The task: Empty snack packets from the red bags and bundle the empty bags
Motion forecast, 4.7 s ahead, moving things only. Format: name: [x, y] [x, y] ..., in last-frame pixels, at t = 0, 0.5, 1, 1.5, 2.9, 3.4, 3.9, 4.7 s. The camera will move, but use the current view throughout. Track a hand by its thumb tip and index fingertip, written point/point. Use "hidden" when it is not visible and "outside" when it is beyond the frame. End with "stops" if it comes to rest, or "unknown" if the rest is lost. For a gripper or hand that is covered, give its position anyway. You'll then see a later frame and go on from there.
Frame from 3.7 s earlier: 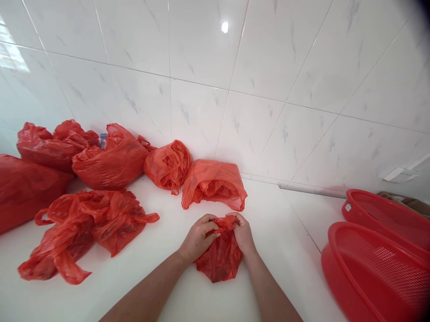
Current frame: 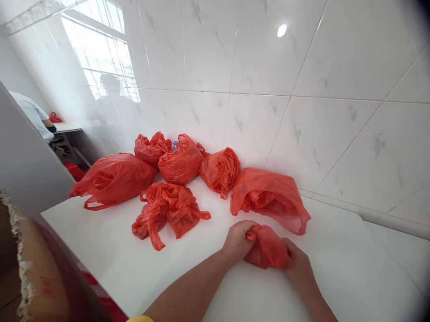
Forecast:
small red plastic bag: [267, 248] [176, 176] [167, 185] stops
small red plastic bag: hidden hidden hidden hidden [268, 252] [277, 258] [278, 239] [249, 226]
left hand: [252, 236]/[261, 231] [174, 182]/[165, 175] [226, 207]/[227, 194] [235, 208]/[239, 193] [255, 205]/[248, 193] [265, 238]/[263, 213] [238, 220]/[241, 218] [264, 245]/[258, 245]
right hand: [276, 246]/[274, 248] [275, 242]/[275, 250] [263, 227]/[266, 213] [249, 222]/[244, 211] [282, 285]/[281, 284] [285, 289]/[289, 290] [316, 253]/[324, 265] [266, 267]/[258, 263]

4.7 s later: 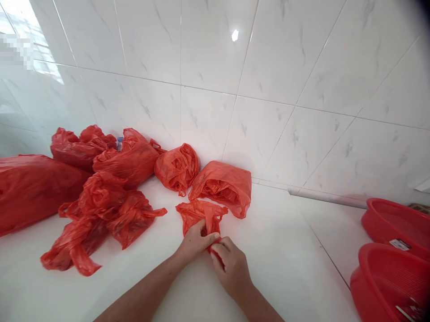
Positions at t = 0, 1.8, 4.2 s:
small red plastic bag: [204, 219] [221, 239] [224, 236]
red plastic colander basket: [394, 284] [394, 284] outside
left hand: [216, 234]/[212, 235] [185, 206]/[188, 207] [204, 224]/[202, 215]
right hand: [219, 253]/[212, 252] [234, 263]/[223, 241] outside

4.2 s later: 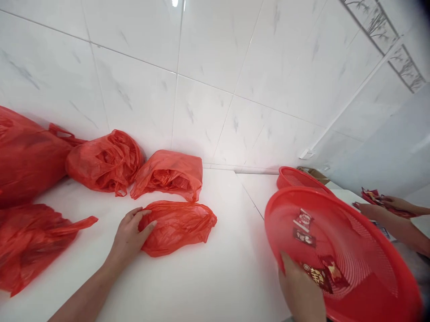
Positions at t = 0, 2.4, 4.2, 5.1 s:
red plastic colander basket: [336, 255] [288, 237] stops
red and brown snack packets: [324, 274] [286, 204] [169, 230] [169, 230]
red-white and dark snack packets: [304, 228] hidden hidden [281, 211]
right hand: [286, 267]/[281, 254] [274, 203]/[277, 207] unknown

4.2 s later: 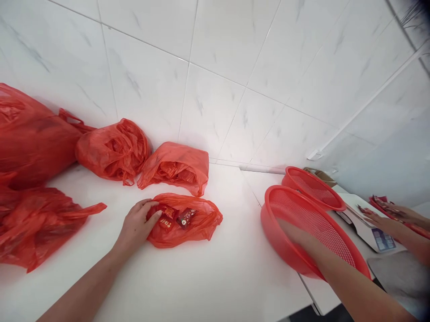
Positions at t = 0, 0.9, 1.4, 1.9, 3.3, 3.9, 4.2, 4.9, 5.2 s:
small red plastic bag: [183, 221] [183, 221] [182, 222] [184, 221] [181, 222] [183, 212] [182, 218] [176, 217] [176, 207]
red-white and dark snack packets: hidden [287, 211] [211, 213] [186, 213] [186, 213] hidden hidden hidden hidden
left hand: [159, 211]/[158, 205] [160, 212]/[159, 205] [160, 212]/[159, 205] [161, 212]/[159, 205] [144, 213]/[148, 199] [143, 166]/[138, 151] [125, 155]/[116, 132] [156, 223]/[160, 197] [157, 197]/[162, 195]

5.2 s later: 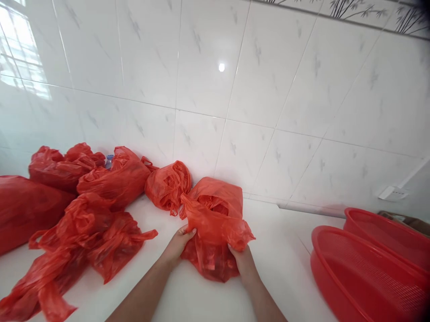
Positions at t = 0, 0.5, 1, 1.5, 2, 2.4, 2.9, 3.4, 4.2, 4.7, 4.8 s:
small red plastic bag: [215, 241] [205, 242] [208, 241] [215, 247] [213, 250] [212, 259] [211, 263] [211, 275] [217, 287] stops
left hand: [199, 228]/[202, 226] [195, 230]/[195, 224] [196, 234]/[197, 225] [197, 232]/[202, 224] [197, 231]/[199, 224] [194, 234]/[199, 234] [196, 236]/[200, 235] [195, 231]/[199, 242] [219, 266]/[212, 230] [212, 243]/[215, 237] [211, 242]/[213, 237]
right hand: [228, 238]/[226, 228] [223, 239]/[223, 231] [227, 236]/[226, 228] [231, 230]/[227, 230] [238, 234]/[232, 222] [238, 235]/[233, 232] [234, 234]/[231, 238] [235, 232]/[227, 243] [222, 235]/[222, 250] [232, 233]/[216, 239] [232, 233]/[214, 239]

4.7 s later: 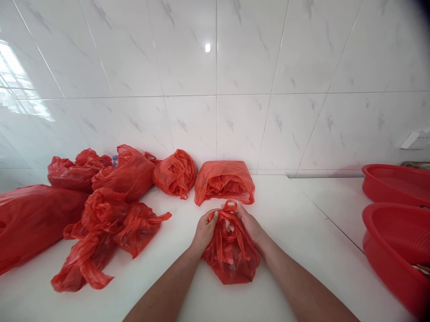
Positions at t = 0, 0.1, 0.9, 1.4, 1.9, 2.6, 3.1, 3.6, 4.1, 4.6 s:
small red plastic bag: [230, 250] [230, 249] [228, 248] [231, 243] [229, 232] [229, 235] [238, 234] [194, 248] [165, 241] [165, 255]
left hand: [221, 214]/[223, 210] [220, 214]/[222, 210] [223, 219]/[220, 219] [218, 215]/[218, 217] [206, 208]/[206, 209] [212, 209]/[213, 212] [227, 236]/[230, 210] [174, 245]/[187, 234] [145, 242]/[146, 218] [127, 253]/[137, 215]
right hand: [239, 203]/[224, 211] [239, 203]/[223, 211] [232, 220]/[231, 220] [238, 208]/[232, 206] [245, 208]/[242, 205] [249, 209]/[245, 208] [247, 208]/[246, 212] stops

